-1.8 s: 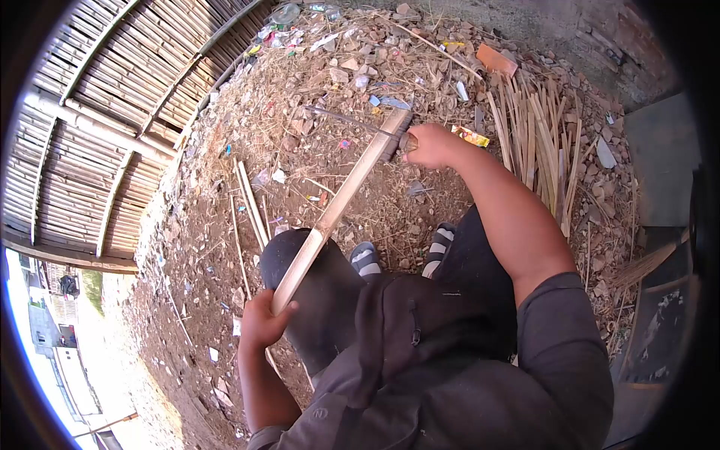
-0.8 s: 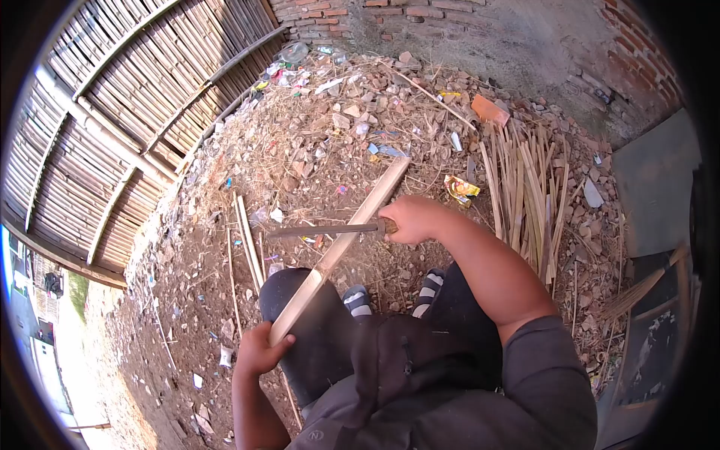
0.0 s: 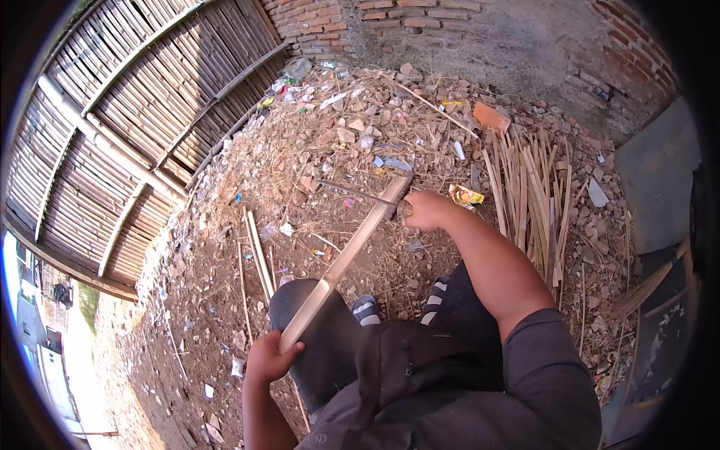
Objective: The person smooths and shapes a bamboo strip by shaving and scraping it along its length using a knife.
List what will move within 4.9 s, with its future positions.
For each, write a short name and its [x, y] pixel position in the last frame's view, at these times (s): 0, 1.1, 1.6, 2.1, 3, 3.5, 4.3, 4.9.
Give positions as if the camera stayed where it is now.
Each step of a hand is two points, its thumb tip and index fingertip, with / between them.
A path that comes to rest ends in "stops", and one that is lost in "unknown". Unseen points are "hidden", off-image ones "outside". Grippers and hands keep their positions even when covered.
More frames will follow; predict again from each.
long knife with wooden handle: [366, 197] [359, 219] [360, 217] [358, 218] [358, 218] [362, 219] [363, 206] [358, 215]

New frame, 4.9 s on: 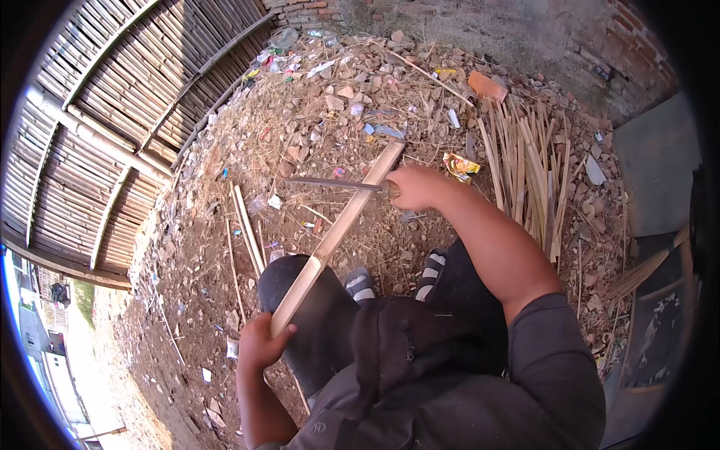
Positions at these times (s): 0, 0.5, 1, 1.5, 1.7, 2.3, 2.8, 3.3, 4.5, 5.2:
long knife with wooden handle: [349, 184] [347, 184] [351, 181] [356, 165] [344, 211] [339, 198] [346, 210] [342, 206] [346, 190] [353, 177]
right hand: [395, 205]/[394, 189] [399, 205]/[398, 188] [403, 201]/[402, 185] [404, 193]/[406, 177] [399, 218]/[394, 202] [397, 208]/[394, 193] [396, 217]/[397, 202] [400, 214]/[396, 198] [399, 207]/[397, 192] [404, 199]/[402, 185]

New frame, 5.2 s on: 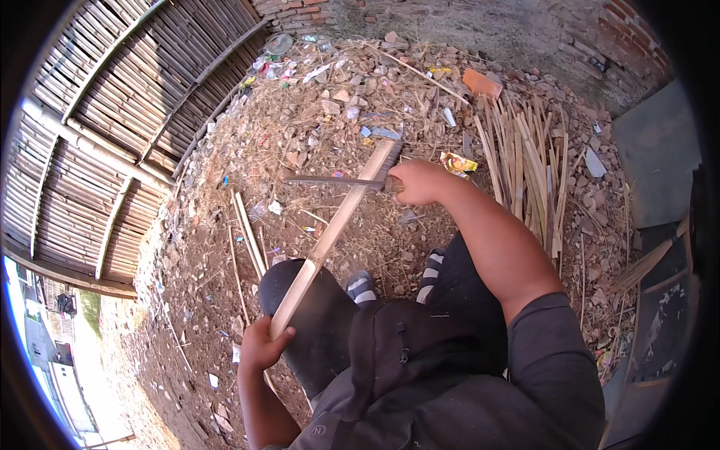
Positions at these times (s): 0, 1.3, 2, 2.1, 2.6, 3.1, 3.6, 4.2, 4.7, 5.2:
long knife with wooden handle: [347, 181] [344, 189] [344, 190] [344, 190] [343, 190] [352, 169] [346, 170] [335, 215] [337, 214] [326, 219]
right hand: [398, 200]/[396, 186] [396, 207]/[396, 193] [394, 206]/[395, 193] [394, 206]/[395, 194] [394, 208]/[395, 194] [405, 192]/[400, 181] [392, 198]/[390, 182] [392, 216]/[391, 203] [393, 219]/[393, 203] [381, 225]/[378, 210]

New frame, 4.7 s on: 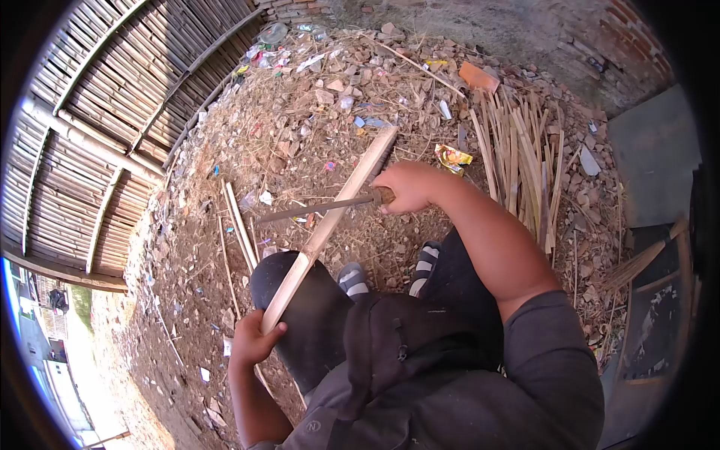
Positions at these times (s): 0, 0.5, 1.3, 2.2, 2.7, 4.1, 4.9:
long knife with wooden handle: [331, 205] [320, 210] [330, 210] [326, 196] [321, 203] [324, 207] [337, 171]
right hand: [389, 211]/[388, 195] [376, 217]/[373, 202] [386, 207]/[382, 194] [383, 206]/[381, 189] [382, 208]/[380, 192] [378, 214]/[377, 197] [390, 193]/[392, 179]

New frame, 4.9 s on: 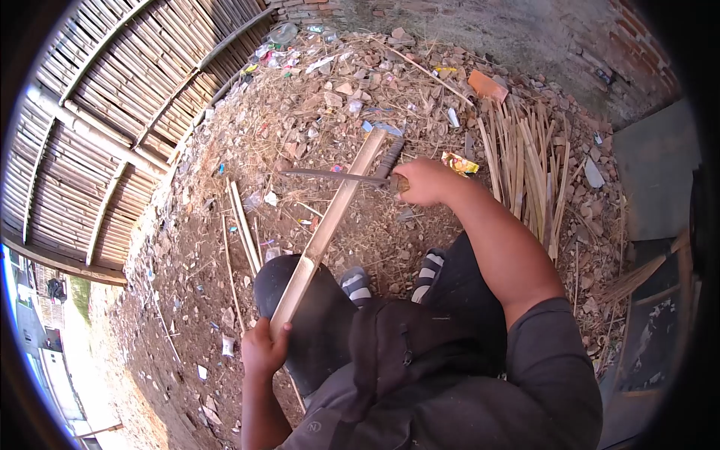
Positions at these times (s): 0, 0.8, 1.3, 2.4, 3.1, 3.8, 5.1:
split bamboo strip: [324, 233] [321, 235] [316, 230] [318, 232] [321, 249] [321, 242] [317, 229]
long knife with wooden handle: [347, 177] [362, 151] [353, 144] [327, 212] [341, 167] [325, 227] [320, 232]
left hand: [289, 324]/[269, 336] [285, 323]/[268, 336] [283, 321]/[268, 335] [273, 336]/[275, 326] [272, 343]/[259, 330] [280, 354]/[266, 346] [283, 336]/[265, 345]
right hand: [399, 201]/[401, 187] [393, 186]/[396, 173] [391, 185]/[397, 171] [385, 221]/[384, 205] [395, 196]/[393, 177] [383, 225]/[385, 209] [378, 225]/[379, 212]

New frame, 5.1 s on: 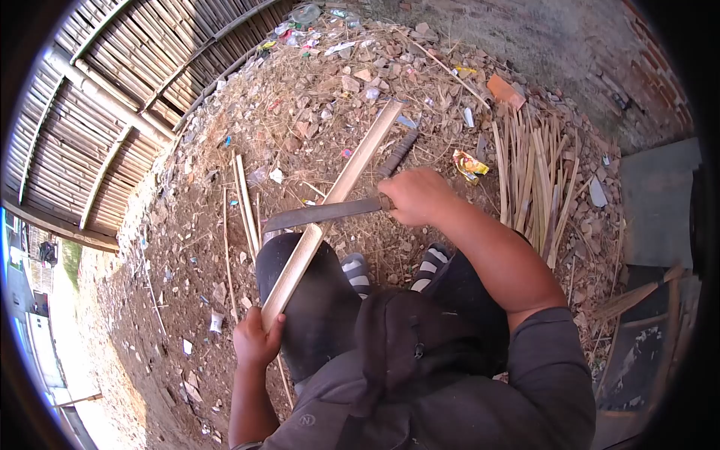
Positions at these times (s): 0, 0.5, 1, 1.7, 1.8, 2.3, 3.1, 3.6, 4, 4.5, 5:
long knife with wooden handle: [333, 211] [332, 202] [343, 177] [335, 194] [335, 217] [345, 198] [382, 121] [372, 140] [351, 176] [350, 186] [351, 189]
right hand: [394, 211]/[395, 199] [391, 213]/[390, 201] [402, 196]/[399, 187] [397, 206]/[396, 192] [398, 215]/[395, 202] [406, 208]/[407, 195] [419, 165]/[424, 151] [413, 181]/[415, 166] [409, 196]/[407, 184] [410, 197]/[411, 185] [412, 200]/[414, 188]

